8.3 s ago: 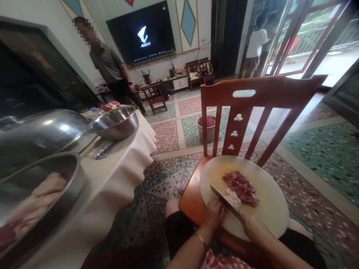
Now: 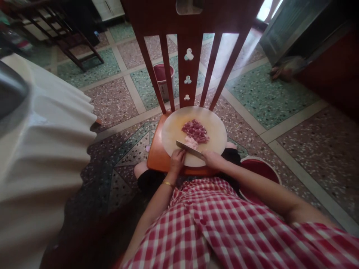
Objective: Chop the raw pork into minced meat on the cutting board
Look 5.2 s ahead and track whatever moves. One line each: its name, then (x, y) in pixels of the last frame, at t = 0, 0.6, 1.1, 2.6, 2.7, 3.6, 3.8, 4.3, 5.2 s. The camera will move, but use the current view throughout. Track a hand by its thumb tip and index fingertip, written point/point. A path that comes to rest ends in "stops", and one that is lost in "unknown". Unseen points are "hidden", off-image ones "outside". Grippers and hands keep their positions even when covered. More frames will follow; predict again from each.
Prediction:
cleaver with dark handle: hidden (186, 152) hidden (194, 144) (197, 145) (214, 135) (211, 135) (201, 126) (200, 126)
pile of chopped raw pork: (195, 132) (195, 132) (195, 132) (198, 132) (198, 132) (204, 131) (204, 131) (203, 130) (205, 132)
left hand: (185, 154)/(186, 152) (183, 155)/(184, 153) (183, 155)/(184, 154) (187, 127)/(190, 125) (187, 129)/(190, 128) (195, 127)/(192, 121) (194, 130)/(193, 126) (189, 139)/(189, 134) (186, 136)/(188, 135)

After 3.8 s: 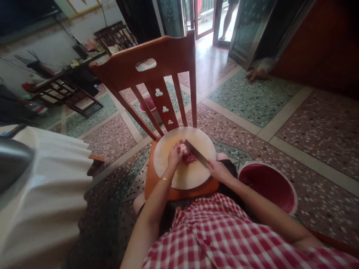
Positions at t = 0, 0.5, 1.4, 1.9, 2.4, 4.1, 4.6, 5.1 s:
cleaver with dark handle: (197, 153) (187, 146) (184, 148) (185, 152) (185, 156) (178, 156) (178, 156) (176, 144)
pile of chopped raw pork: (187, 153) (182, 154) (175, 161) (163, 173) stops
left hand: (182, 151)/(180, 147) (180, 161)/(179, 156) (175, 160)/(176, 158) (167, 170)/(169, 167) (180, 165)/(182, 162) (173, 171)/(175, 169) stops
right hand: (207, 164)/(206, 166) (198, 156)/(197, 154) (194, 158)/(193, 153) unknown

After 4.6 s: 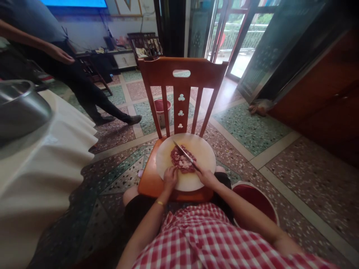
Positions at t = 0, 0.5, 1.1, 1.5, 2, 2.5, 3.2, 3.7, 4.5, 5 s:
cleaver with dark handle: (185, 155) (187, 143) (190, 153) (188, 146) (184, 146) (185, 151) (185, 149) (195, 149) (188, 143) (181, 140)
right hand: (197, 170)/(194, 159) (199, 166)/(197, 155) (202, 166)/(199, 157) (198, 164)/(197, 154) (197, 164)/(195, 154) (196, 167)/(193, 158) (197, 167)/(195, 157) (212, 175)/(211, 164) (202, 168)/(200, 157) (198, 169)/(196, 158)

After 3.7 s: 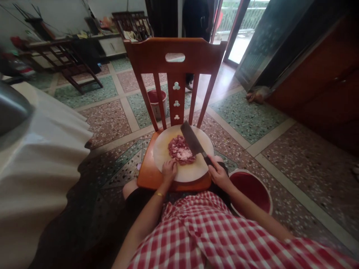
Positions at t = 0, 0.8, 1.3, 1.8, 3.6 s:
cleaver with dark handle: (192, 140) (184, 135) (177, 133) hidden hidden
right hand: (209, 166)/(208, 155) (199, 160)/(197, 149) (195, 161)/(193, 150) unknown

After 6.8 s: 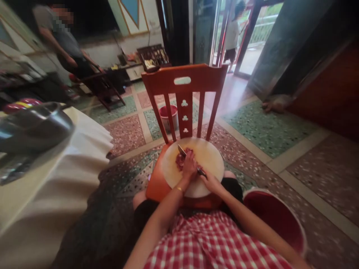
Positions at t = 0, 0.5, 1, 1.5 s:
cleaver with dark handle: (184, 154) (189, 142) (190, 156) (192, 147)
left hand: (196, 163)/(195, 156) (179, 174)/(178, 168) (181, 174)/(181, 168) (182, 174)/(182, 169)
right hand: (202, 177)/(199, 169) (201, 169)/(199, 158) (203, 170)/(199, 160) (205, 166)/(203, 156)

